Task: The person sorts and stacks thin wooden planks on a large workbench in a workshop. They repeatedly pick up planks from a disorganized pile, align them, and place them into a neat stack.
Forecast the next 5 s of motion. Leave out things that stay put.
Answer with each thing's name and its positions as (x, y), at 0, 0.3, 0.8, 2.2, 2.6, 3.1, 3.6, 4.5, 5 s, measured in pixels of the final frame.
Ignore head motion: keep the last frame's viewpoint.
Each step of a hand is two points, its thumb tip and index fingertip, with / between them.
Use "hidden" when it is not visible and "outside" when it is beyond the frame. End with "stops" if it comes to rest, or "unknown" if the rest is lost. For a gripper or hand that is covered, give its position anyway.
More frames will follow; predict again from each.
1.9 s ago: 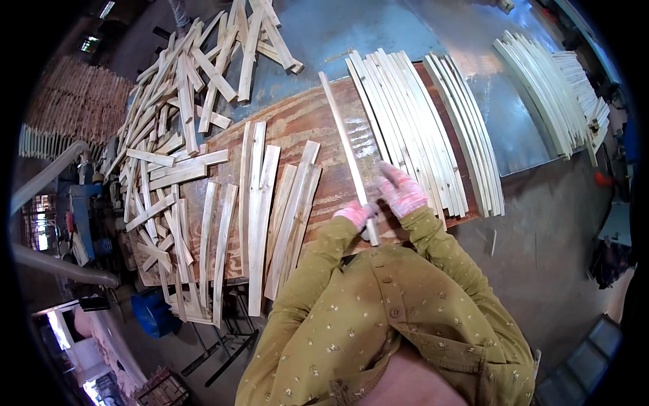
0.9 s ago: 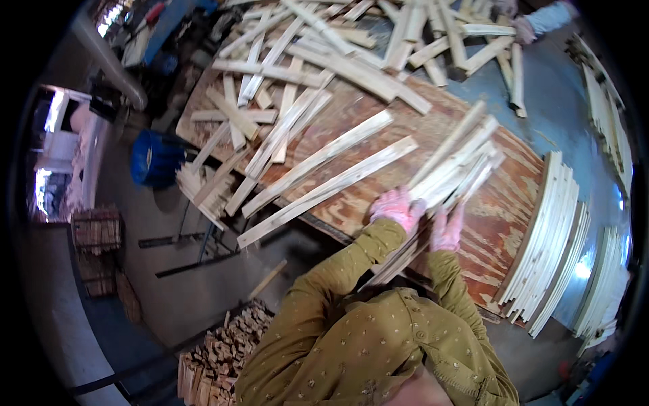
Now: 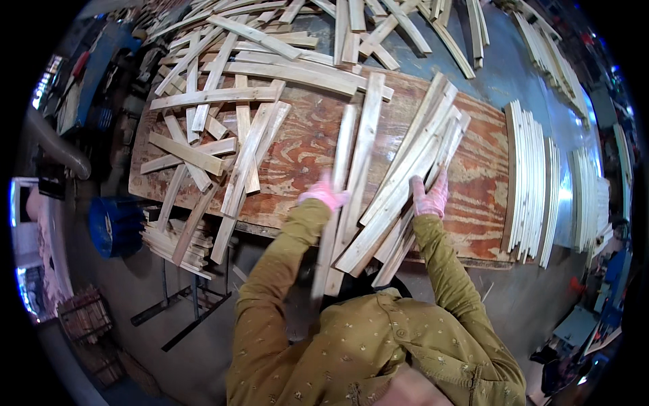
large bundle of wooden planks: (410, 181) (413, 175) (404, 192) (397, 193) (395, 197) (391, 202) (393, 190) (414, 194) (394, 226)
long pale wooden plank: (336, 198) (389, 160) hidden hidden hidden hidden hidden hidden hidden
pair of wooden planks: (249, 157) (249, 157) (249, 157) (308, 214) (342, 205) (343, 196) (368, 191) hidden hidden
left hand: (349, 193)/(325, 171) (398, 188)/(377, 160) (302, 199)/(275, 179) (301, 265)/(320, 249) (327, 259)/(318, 234) (322, 204)/(350, 216) (362, 213)/(339, 178) (425, 188)/(412, 162) (365, 256)/(374, 247)
right hand: (414, 179)/(445, 168) (419, 173)/(448, 167) (413, 232)/(435, 217) (343, 221)/(350, 203) (427, 232)/(442, 223) (409, 237)/(424, 226) (406, 216)/(434, 213) (432, 198)/(439, 187) (403, 276)/(411, 249)

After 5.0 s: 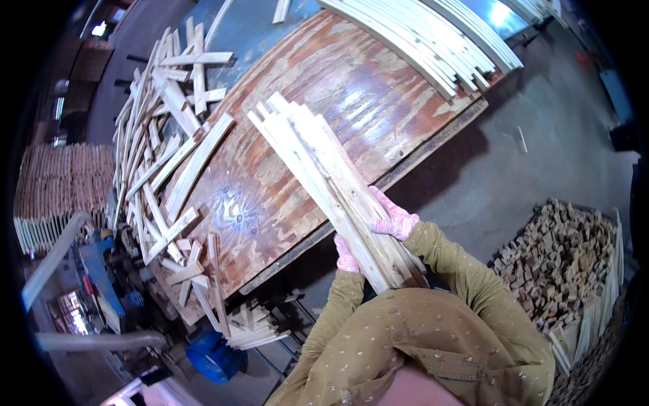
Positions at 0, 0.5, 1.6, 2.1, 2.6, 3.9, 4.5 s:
large bundle of wooden planks: (335, 188) (362, 171) hidden hidden hidden hidden hidden
small bundle of short wooden planks: hidden hidden hidden hidden hidden (190, 332) (226, 219)
left hand: (332, 233)/(345, 216) (353, 207)/(361, 193) (516, 349)/(531, 331) (264, 290)/(250, 279) (216, 296)/(198, 298) (217, 366)/(219, 345) (235, 251)/(232, 248)
right hand: (370, 222)/(369, 190) (375, 257)/(402, 203) (524, 370)/(536, 382) (471, 332)/(493, 327) (200, 301)/(176, 276) (223, 217)/(224, 197) (237, 235)/(244, 231)

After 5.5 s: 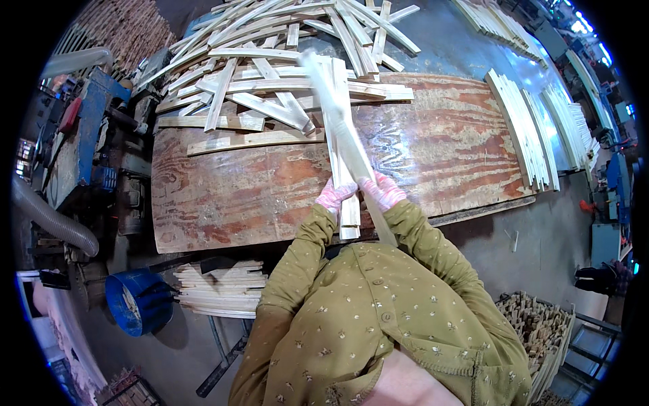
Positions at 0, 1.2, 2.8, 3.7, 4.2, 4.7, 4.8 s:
small bundle of short wooden planks: (342, 147) (213, 223) (200, 215) (214, 203) (214, 199) (197, 202) (190, 198)
bundle of curved wooden planks: hidden (239, 148) (236, 172) (232, 182) (222, 169) (206, 135) (211, 137)
left hand: (352, 182)/(354, 174) (238, 249)/(242, 239) (210, 240)/(218, 230) (235, 211)/(223, 211) (247, 217)/(220, 221) (231, 242)/(201, 240) (225, 228)/(194, 227)
right hand: (361, 179)/(357, 173) (269, 164)/(264, 141) (258, 194)/(258, 193) (249, 214)/(246, 203) (264, 207)/(261, 183) (256, 137)/(242, 118) (264, 143)/(255, 132)

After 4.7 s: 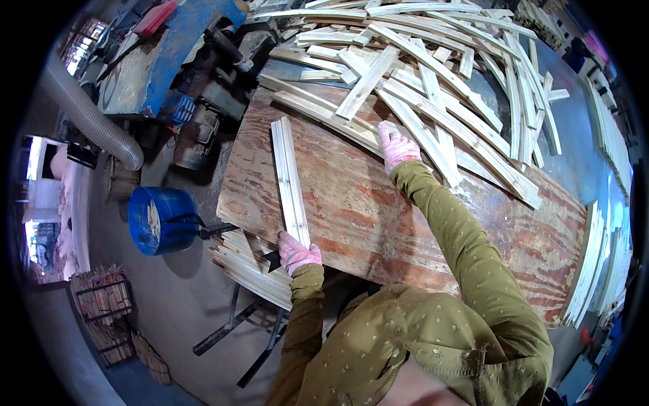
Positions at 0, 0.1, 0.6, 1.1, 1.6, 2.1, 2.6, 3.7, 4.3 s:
small bundle of short wooden planks: (290, 188) (290, 188) (298, 206) stops
bundle of curved wooden planks: (335, 120) (339, 126) (386, 205) (373, 204) (371, 196) (374, 191) (378, 187) (388, 192) (386, 200)
left hand: (310, 246)/(279, 231) (315, 237)/(283, 224) (387, 203)/(383, 201) (364, 210)/(365, 211) (367, 207)/(380, 205) (382, 199)/(385, 201) (397, 199)/(386, 201) (387, 213)/(389, 202) (396, 213)/(381, 204)
right hand: (391, 155)/(384, 126) (398, 169)/(391, 148) (418, 253)/(404, 247) (398, 238)/(402, 220) (399, 233)/(404, 214) (425, 191)/(431, 176) (461, 159)/(471, 147) (423, 271)/(429, 241) (484, 170)/(492, 144)

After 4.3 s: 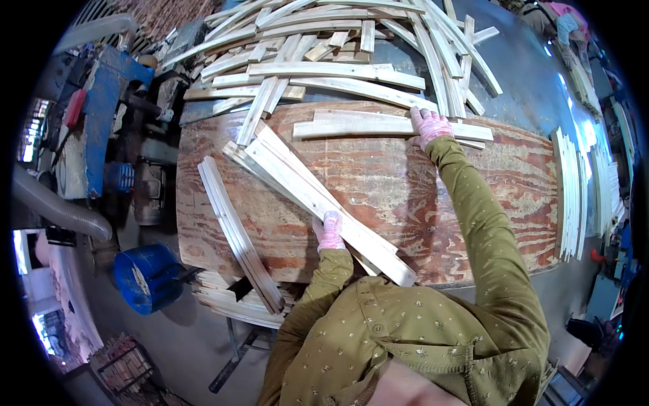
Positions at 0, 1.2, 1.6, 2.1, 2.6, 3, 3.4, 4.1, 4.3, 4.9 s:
bundle of curved wooden planks: (319, 203) (393, 216) (399, 223) (383, 215) (515, 73) (498, 237) (543, 213) (556, 203) (555, 195) (555, 195)
thin curved wooden plank: hidden hidden hidden hidden hidden hidden hidden (544, 198) (530, 193) (532, 158)
small bunch of long wooden planks: hidden hidden hidden hidden hidden hidden hidden hidden (414, 107) (385, 119)
left hand: (330, 214)/(318, 207) (391, 235)/(375, 228) (388, 225)/(360, 217) (381, 202)/(359, 180) (557, 122)/(572, 127) (484, 234)/(468, 216) (531, 219)/(512, 219) (540, 213)/(538, 200) (498, 186)/(498, 169) (403, 124)/(403, 114)
right hand: (413, 139)/(413, 109) (413, 259)/(430, 221) (440, 216)/(442, 199) (394, 212)/(401, 192) (593, 185)/(581, 161) (490, 258)/(490, 245) (535, 228)/(541, 224) (524, 269)/(527, 270) (518, 268)/(522, 269) (511, 197)/(529, 189)

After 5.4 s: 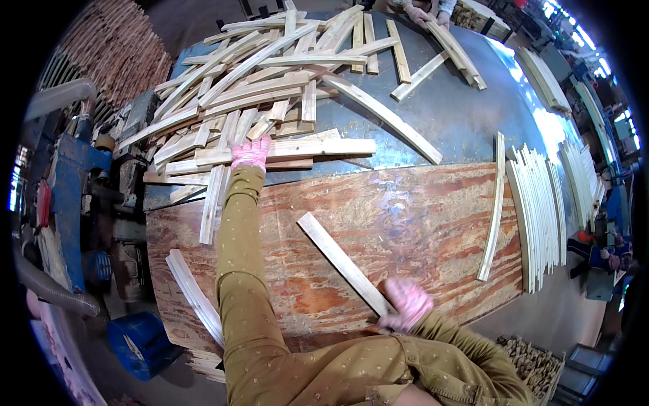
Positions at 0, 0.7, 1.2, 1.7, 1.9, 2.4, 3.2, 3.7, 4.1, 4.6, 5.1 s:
small bunch of long wooden planks: (347, 266) (417, 238) (507, 188) (484, 228) (456, 237) (462, 249) (492, 264) (486, 253) (474, 250) (466, 249) (489, 254)
long curved wooden plank: (385, 115) (385, 115) (389, 121) (431, 222) (441, 235) (444, 246) (470, 265) (469, 253) (451, 253) (448, 252) (469, 247)
left hand: (264, 145)/(267, 131) (394, 222)/(387, 238) (387, 120)/(358, 119) (422, 236)/(412, 225) (439, 243)/(420, 226) (445, 253)/(432, 240) (458, 245)/(459, 247) (461, 256)/(460, 251) (439, 258)/(431, 255) (447, 251)/(429, 246) (468, 242)/(449, 245)
right hand: (383, 317)/(386, 281) (401, 283)/(410, 253) (483, 243)/(507, 228) (470, 265)/(456, 250) (439, 270)/(433, 255) (448, 264)/(441, 263) (486, 284)/(462, 274) (472, 284)/(469, 263) (464, 284)/(459, 272) (457, 273)/(464, 261) (468, 280)/(479, 261)

